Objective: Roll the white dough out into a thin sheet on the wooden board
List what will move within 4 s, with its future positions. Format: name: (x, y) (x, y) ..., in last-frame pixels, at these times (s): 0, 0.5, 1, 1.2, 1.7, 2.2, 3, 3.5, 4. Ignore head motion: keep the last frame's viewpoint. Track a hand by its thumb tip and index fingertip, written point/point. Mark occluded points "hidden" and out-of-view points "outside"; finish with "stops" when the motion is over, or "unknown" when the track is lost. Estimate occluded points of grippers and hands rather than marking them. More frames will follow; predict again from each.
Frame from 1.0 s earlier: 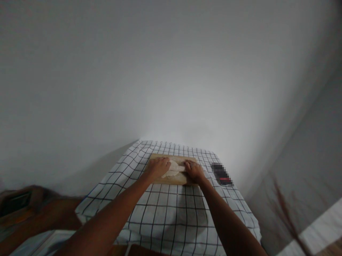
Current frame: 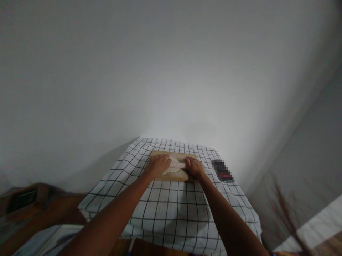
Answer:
left hand: (169, 159)/(169, 157) (169, 159)/(169, 158) (169, 159)/(169, 157) (169, 159)/(169, 158) (169, 159)/(169, 158) (168, 159)/(170, 157) (171, 162)/(171, 158) (171, 156)/(173, 154) (166, 152)/(166, 152)
right hand: (187, 160)/(185, 160) (187, 161)/(185, 161) (188, 160)/(185, 161) (187, 160)/(185, 160) (187, 161)/(185, 161) (183, 161)/(187, 165) (186, 160)/(188, 166) (187, 159)/(189, 165) (184, 153)/(184, 155)

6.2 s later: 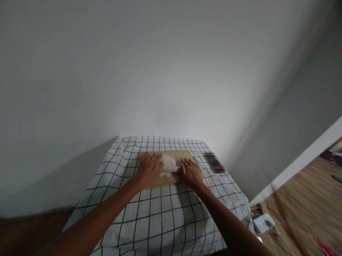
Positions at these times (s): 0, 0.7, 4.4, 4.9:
light wooden rolling pin: (167, 169) (163, 160) (169, 162) (165, 159)
right hand: (182, 165)/(180, 161) (174, 150)/(173, 150) (179, 154)/(178, 155) (177, 149)/(177, 150)

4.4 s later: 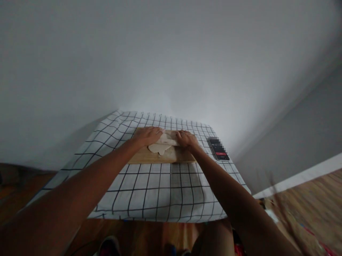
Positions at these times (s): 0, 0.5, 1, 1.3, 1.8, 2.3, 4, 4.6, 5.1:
light wooden rolling pin: (165, 142) (163, 138) (162, 140) (163, 143) (162, 147) (158, 149) (162, 147) (163, 151) (161, 147)
right hand: (177, 133)/(177, 135) (177, 130)/(178, 131) (179, 132)/(178, 133) (178, 140)/(178, 141) (173, 148)/(175, 148) (168, 155)/(178, 150) (177, 140)/(178, 144) (179, 137)/(179, 143) (180, 137)/(180, 141)

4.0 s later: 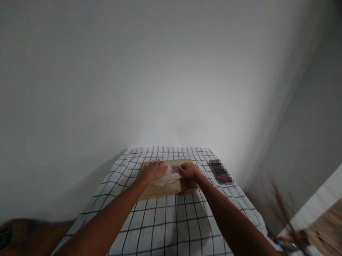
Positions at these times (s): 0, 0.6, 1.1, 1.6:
left hand: (167, 169)/(166, 164) (161, 182)/(161, 180) (157, 171)/(159, 166) (160, 171)/(161, 163)

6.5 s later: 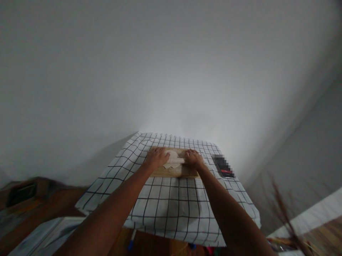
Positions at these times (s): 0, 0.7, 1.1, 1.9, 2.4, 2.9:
left hand: (169, 155)/(166, 150) (168, 157)/(167, 153) (169, 144)/(165, 148) (167, 148)/(166, 147) (167, 157)/(167, 154) (167, 157)/(167, 154)
right hand: (187, 156)/(186, 153) (188, 157)/(186, 156) (186, 149)/(186, 151) unknown

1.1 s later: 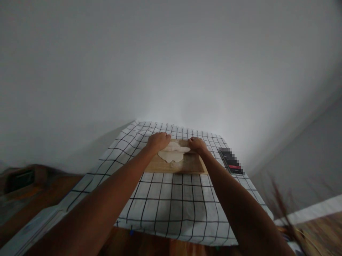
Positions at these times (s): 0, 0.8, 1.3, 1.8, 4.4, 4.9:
light wooden rolling pin: (175, 149) (175, 150) (176, 153) (176, 155) (174, 142) (177, 145)
left hand: (171, 135)/(166, 140) (169, 139)/(167, 138) (169, 149)/(169, 146) (169, 150)/(169, 147) unknown

